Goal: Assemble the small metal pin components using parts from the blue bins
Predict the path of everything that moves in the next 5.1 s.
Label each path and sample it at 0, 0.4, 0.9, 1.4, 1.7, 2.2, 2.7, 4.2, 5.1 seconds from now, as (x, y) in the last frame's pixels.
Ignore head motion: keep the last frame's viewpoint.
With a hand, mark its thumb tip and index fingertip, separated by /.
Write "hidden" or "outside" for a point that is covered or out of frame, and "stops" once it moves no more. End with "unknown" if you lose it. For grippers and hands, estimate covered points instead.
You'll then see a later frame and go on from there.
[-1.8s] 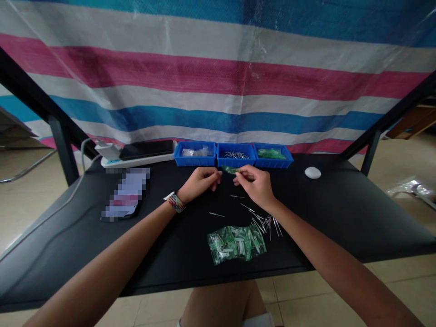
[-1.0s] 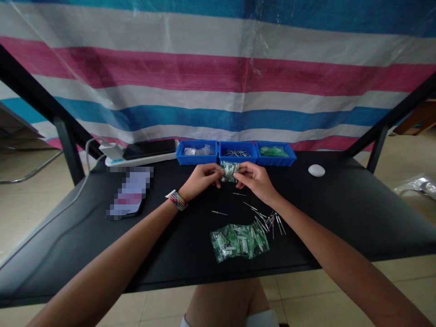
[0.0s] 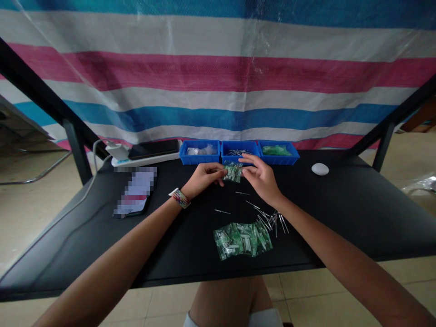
small green plastic packet: (233, 173) (236, 173) (286, 140) (276, 150) hidden hidden hidden hidden hidden
thin metal pin: (243, 193) (243, 193) (243, 193) (243, 193) (243, 193) (239, 190) (235, 178) (230, 173) (229, 175)
right hand: (242, 170)/(240, 156) (233, 176)/(232, 173) (292, 144)/(287, 136) (284, 150)/(284, 144) (244, 176)/(242, 176) (238, 190)/(240, 190) (237, 177)/(241, 175) (234, 173)/(239, 174) (231, 178)/(237, 177)

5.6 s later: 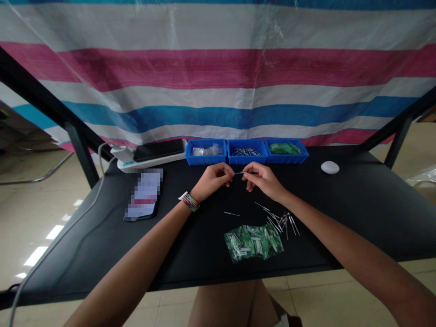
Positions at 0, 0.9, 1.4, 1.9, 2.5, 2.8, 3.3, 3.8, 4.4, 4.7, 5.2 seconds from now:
thin metal pin: (239, 174) (261, 144) hidden hidden hidden hidden hidden hidden hidden hidden hidden
thin metal pin: (232, 213) (232, 213) (233, 214) (238, 194) (242, 173) (241, 173) (240, 174) (241, 174) (242, 173) (257, 156) hidden
right hand: (242, 174)/(244, 173) (269, 150)/(264, 148) (236, 209)/(227, 219) (242, 196)/(233, 198) (247, 173)/(247, 171) (246, 175)/(247, 172) (245, 175)/(245, 179) (244, 180)/(249, 176) (246, 175)/(246, 178) (260, 160)/(261, 163) (266, 155)/(262, 154)

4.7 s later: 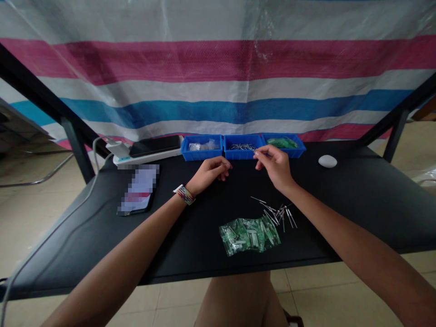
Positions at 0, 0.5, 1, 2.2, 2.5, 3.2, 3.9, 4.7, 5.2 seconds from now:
thin metal pin: (259, 199) (259, 199) (257, 199) (238, 182) (236, 178) (237, 170) (239, 168) (270, 136) hidden
left hand: (230, 167)/(231, 169) (230, 169)/(231, 172) (232, 169)/(232, 173) (234, 171)/(234, 179) (237, 175)/(234, 183) (235, 172)/(229, 172) (234, 172)/(232, 174) (231, 175)/(232, 174) (231, 175)/(232, 175)
right hand: (255, 153)/(256, 156) (261, 148)/(258, 148) (253, 200)/(257, 198) (239, 186)/(242, 184) (235, 180)/(240, 179) (240, 169)/(244, 174) (243, 168)/(244, 165) (276, 140)/(277, 140) (253, 175)/(256, 176)

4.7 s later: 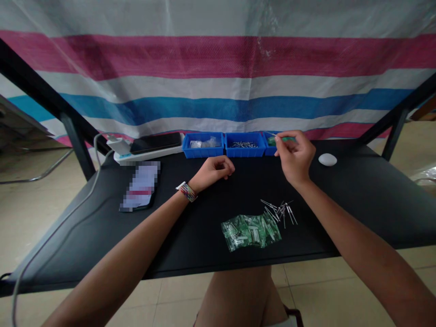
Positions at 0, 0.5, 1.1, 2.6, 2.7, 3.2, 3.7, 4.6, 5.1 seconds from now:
thin metal pin: hidden (267, 203) (257, 194) (241, 166) (239, 167) (238, 166) (238, 168) (259, 140) hidden
left hand: (232, 173)/(233, 172) (232, 172)/(233, 173) (235, 172)/(234, 172) (236, 170)/(233, 169) (236, 170)/(233, 169) (232, 161)/(232, 170) (234, 170)/(230, 171) (235, 163)/(231, 171) (237, 167)/(219, 177)
right hand: (277, 138)/(278, 138) (254, 173)/(257, 174) (255, 193)/(259, 194) (244, 165)/(249, 170) (244, 165)/(247, 172) (243, 169)/(248, 168) (241, 171)/(245, 166) (266, 143)/(265, 144) (273, 199)/(275, 194)

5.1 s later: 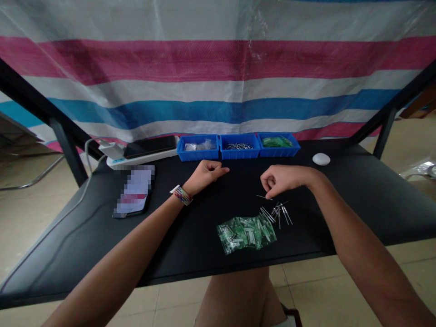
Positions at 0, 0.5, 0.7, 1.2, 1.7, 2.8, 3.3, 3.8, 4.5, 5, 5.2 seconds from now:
thin metal pin: (264, 197) (247, 184) (240, 183) (234, 173) (234, 170) (237, 169) (269, 132) hidden hidden hidden hidden
thin metal pin: hidden hidden hidden hidden hidden hidden hidden hidden (277, 204) (264, 173) (245, 167)
left hand: (232, 169)/(214, 179) (231, 166)/(224, 176) (231, 167)/(227, 176) (235, 174)/(229, 179) (233, 171)/(226, 170) (233, 173)/(230, 175) stops
right hand: (268, 200)/(271, 195) (252, 186)/(253, 184) (244, 185)/(246, 182) (237, 177)/(238, 174) (238, 172)/(239, 175) (241, 167)/(244, 166) (272, 136)/(275, 138) (260, 159)/(258, 159) (283, 206)/(281, 206) (265, 172)/(266, 169) (246, 166)/(251, 163)

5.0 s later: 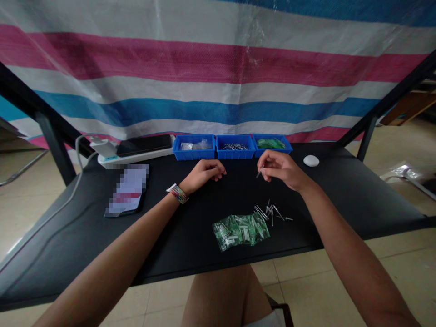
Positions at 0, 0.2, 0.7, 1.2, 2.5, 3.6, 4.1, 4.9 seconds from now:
thin metal pin: (259, 174) (240, 167) (232, 166) (231, 164) (229, 165) stops
right hand: (259, 172)/(261, 169) (242, 166)/(246, 164) (234, 166)/(236, 164) (233, 163)/(236, 167) (232, 168)/(235, 167) (233, 167)/(235, 165) (233, 166)/(235, 169) (232, 170)/(235, 168)

